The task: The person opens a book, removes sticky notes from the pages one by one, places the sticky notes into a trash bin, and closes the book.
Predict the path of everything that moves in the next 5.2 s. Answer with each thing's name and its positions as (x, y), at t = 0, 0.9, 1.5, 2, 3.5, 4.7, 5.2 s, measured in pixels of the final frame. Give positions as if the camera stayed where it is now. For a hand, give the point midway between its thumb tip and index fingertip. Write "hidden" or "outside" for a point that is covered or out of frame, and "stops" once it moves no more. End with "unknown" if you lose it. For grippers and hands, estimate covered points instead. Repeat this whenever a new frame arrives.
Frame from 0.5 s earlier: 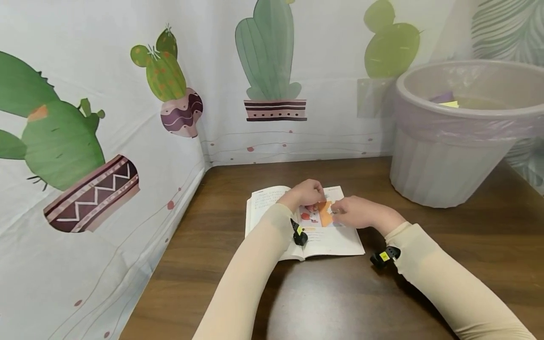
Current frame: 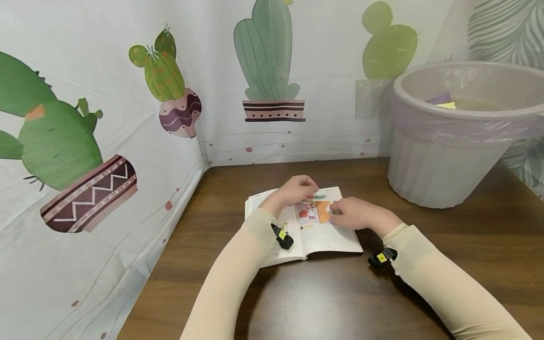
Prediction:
purple and white paperback book: (302, 224) (302, 224) (305, 221) (309, 219) (320, 213) (305, 215) (305, 216)
left hand: (311, 189) (305, 205) (307, 209) (309, 213) (324, 193) (274, 190) (277, 193)
right hand: (323, 212) (323, 211) (332, 199) (336, 188) (328, 175) (287, 213) (289, 224)

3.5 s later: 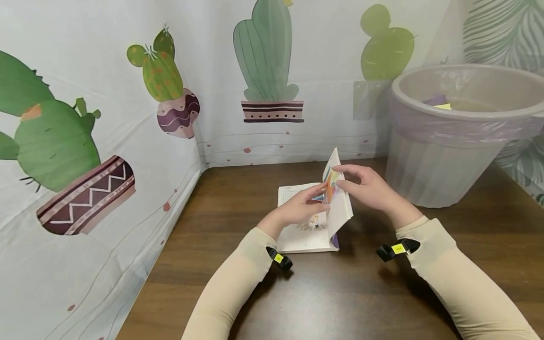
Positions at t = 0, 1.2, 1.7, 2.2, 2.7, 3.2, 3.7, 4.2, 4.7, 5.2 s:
purple and white paperback book: (320, 213) (305, 215) (304, 216) (305, 216) (305, 216) (306, 215) (307, 210) (309, 212) (313, 211) (338, 200)
left hand: (323, 193) (273, 191) (276, 194) (285, 196) (297, 203) (297, 206) (300, 211) stops
right hand: (328, 176) (286, 213) (288, 225) (305, 204) (317, 205) (314, 205) (322, 191) (320, 203) (325, 199) (341, 180)

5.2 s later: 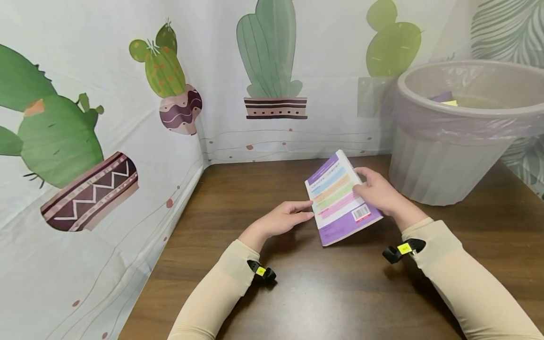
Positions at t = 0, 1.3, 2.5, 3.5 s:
purple and white paperback book: (342, 198) (347, 191) (320, 210) hidden
left hand: (307, 208) (296, 196) (285, 187) unknown
right hand: (345, 178) (327, 176) (288, 201) unknown

